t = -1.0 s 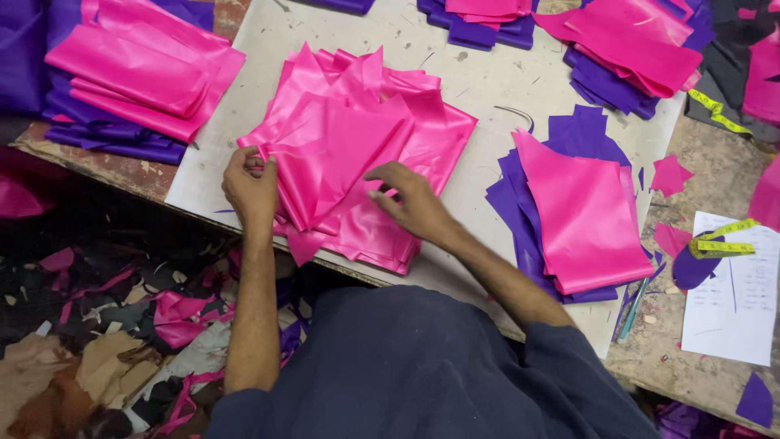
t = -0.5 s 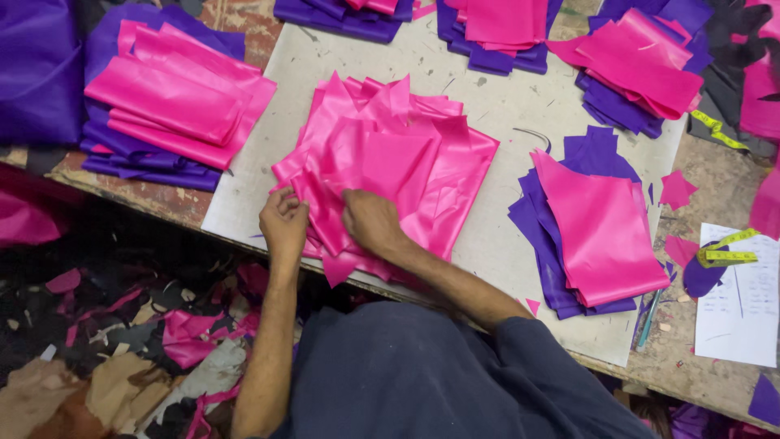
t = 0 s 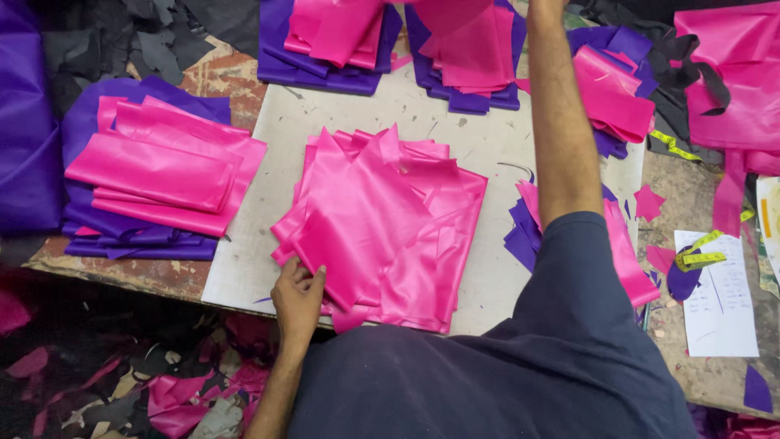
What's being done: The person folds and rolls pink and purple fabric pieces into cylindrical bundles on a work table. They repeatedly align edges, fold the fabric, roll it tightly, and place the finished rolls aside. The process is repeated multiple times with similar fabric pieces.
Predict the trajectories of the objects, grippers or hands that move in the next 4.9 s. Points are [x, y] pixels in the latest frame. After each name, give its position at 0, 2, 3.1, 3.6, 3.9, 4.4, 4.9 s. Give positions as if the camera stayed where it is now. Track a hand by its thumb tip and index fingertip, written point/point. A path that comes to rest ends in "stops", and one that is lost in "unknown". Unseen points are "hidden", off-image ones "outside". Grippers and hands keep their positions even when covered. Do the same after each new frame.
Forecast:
pink fabric piece: [360, 219] [343, 67] [342, 30] stops
pink fabric piece: hidden [352, 216] [182, 132] [160, 164] stops
pink fabric piece: hidden hidden [326, 227] [326, 227] [347, 235] [573, 204] [572, 245]
pink fabric piece: hidden hidden hidden hidden hidden [361, 241] [377, 229]
left hand: [323, 268]/[310, 253] [322, 79]/[289, 42] [140, 154]/[141, 158] [185, 206]/[139, 202] [306, 247]/[281, 227] [328, 258]/[323, 245] [389, 185]/[400, 180]

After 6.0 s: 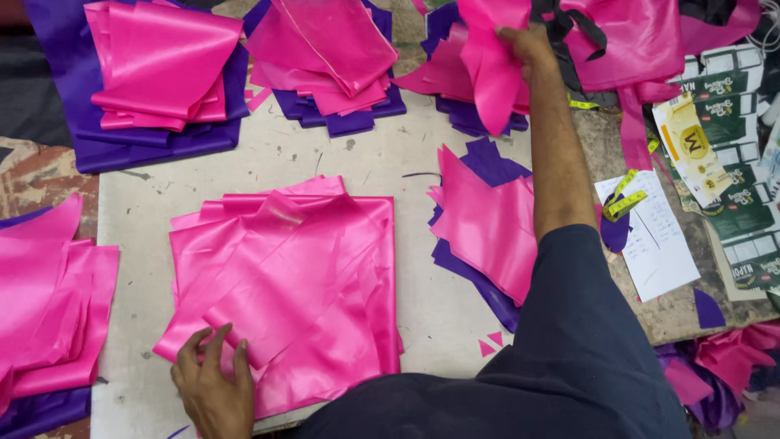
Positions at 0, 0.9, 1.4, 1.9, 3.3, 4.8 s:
pink fabric piece: [494, 55] [488, 77] stops
pink fabric piece: [274, 293] [274, 293] [299, 241] [349, 31] [344, 64] [344, 64]
pink fabric piece: hidden hidden [168, 360] [168, 360] [161, 77] [152, 122]
pink fabric piece: hidden hidden hidden hidden [258, 311] outside
left hand: [246, 344]/[228, 326] [222, 368]/[205, 356] [271, 321]/[222, 291] [220, 361]/[162, 360] [54, 52]/[37, 51] outside
right hand: [484, 20]/[487, 16] [308, 315]/[294, 299] [286, 272]/[272, 253] outside [430, 239]/[431, 224] [354, 362]/[341, 347]

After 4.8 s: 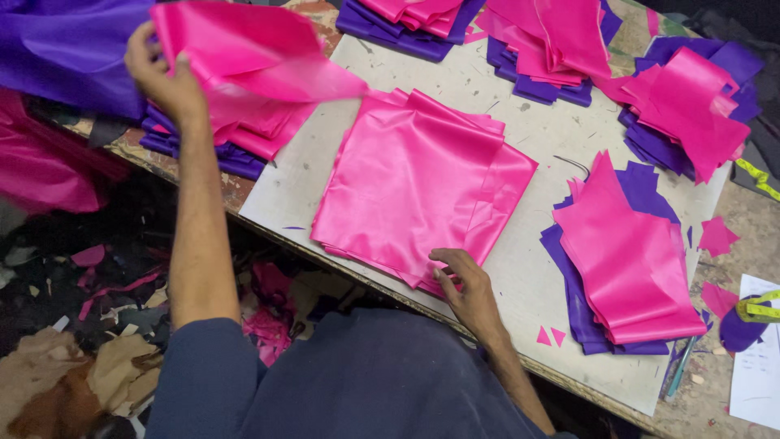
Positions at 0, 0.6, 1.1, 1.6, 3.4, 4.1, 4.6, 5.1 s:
pink fabric piece: [244, 61] [241, 81] stops
large folded pink fabric sheet: [414, 193] [414, 193] [417, 194] [418, 202] [345, 196] stops
left hand: [189, 43]/[151, 4] [361, 142]/[365, 119] [427, 132]/[432, 117] [420, 149]/[430, 140] [512, 201]/[504, 164] outside outside outside
right hand: [435, 272]/[431, 255] [454, 265]/[455, 246] [499, 315]/[507, 297] [473, 275]/[497, 247] outside outside outside outside

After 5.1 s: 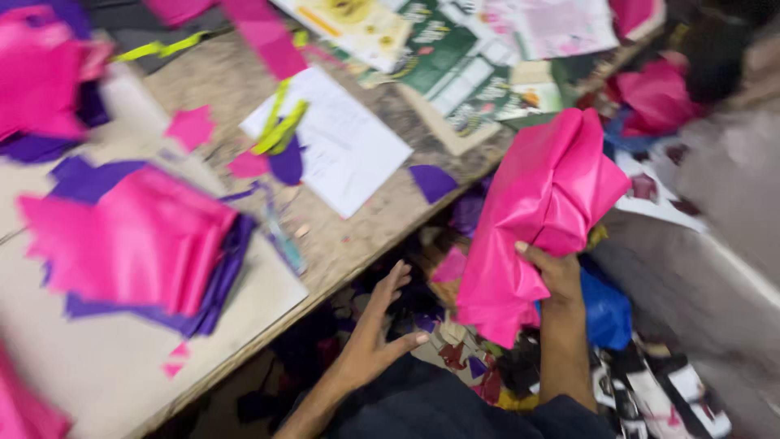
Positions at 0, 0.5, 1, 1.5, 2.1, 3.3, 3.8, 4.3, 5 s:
bundle of pink fabric pieces: [536, 219] outside outside outside outside outside outside outside outside
pink fabric piece: hidden hidden hidden outside [173, 207] [137, 239] stops
left hand: [420, 338]/[394, 265] outside outside outside outside outside outside outside outside
right hand: [515, 249]/[525, 214] outside outside outside [165, 151]/[176, 133] outside unknown

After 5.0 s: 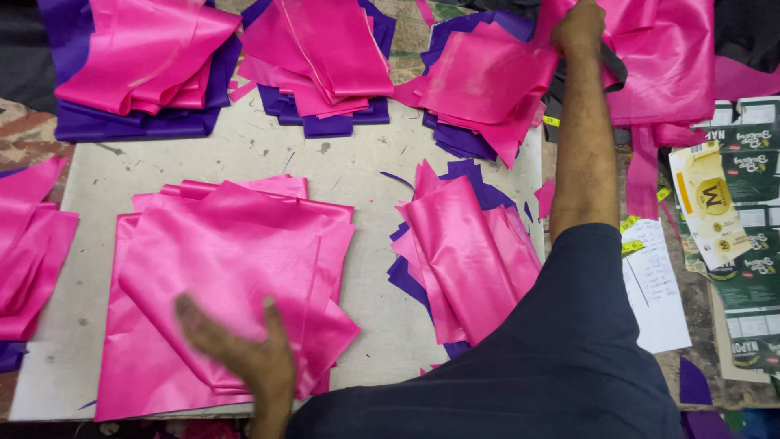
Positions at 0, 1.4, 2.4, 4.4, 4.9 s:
pink fabric piece: hidden [484, 79] [465, 99] stops
pink fabric piece: hidden hidden [189, 274] [270, 76] [269, 97]
left hand: [274, 301]/[191, 295] [431, 251]/[440, 233] [215, 352]/[185, 316] [231, 342]/[215, 316] [213, 317]/[215, 291]

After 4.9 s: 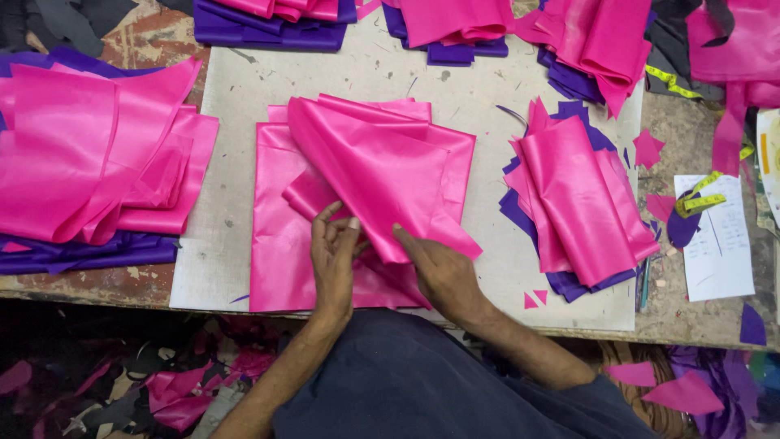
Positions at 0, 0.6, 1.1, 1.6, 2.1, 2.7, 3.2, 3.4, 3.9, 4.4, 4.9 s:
large folded pink fabric sheet: [283, 250] [283, 250] [283, 250] [283, 250] [283, 250] [283, 250] [283, 250] [283, 250] [283, 250] [337, 254] [351, 227]
bundle of pink fabric pieces: [319, 201] [319, 201] [319, 201] [319, 201] [387, 209] [315, 258] [88, 138] [85, 151] stops
pink fabric piece: [380, 177] [338, 229] [347, 216] outside [271, 2] [271, 2] [271, 2] [271, 2] [271, 2] [271, 2] hidden
left hand: [356, 228]/[344, 208] [278, 279]/[231, 267] [322, 240]/[335, 219] [355, 233]/[327, 198] [354, 220]/[305, 194] [309, 271]/[292, 253] [102, 143]/outside [189, 176]/[146, 132] [375, 313]/[376, 248] [348, 352]/[367, 335] [158, 333]/[118, 354]
right hand: [408, 258]/[393, 222] [397, 302]/[374, 281] [360, 270]/[345, 221] outside [357, 252]/[357, 197] [344, 291]/[336, 252] [347, 287]/[343, 259] [414, 260]/[421, 237] [397, 238]/[433, 205] [405, 211]/[477, 165] [538, 54]/[515, 43]

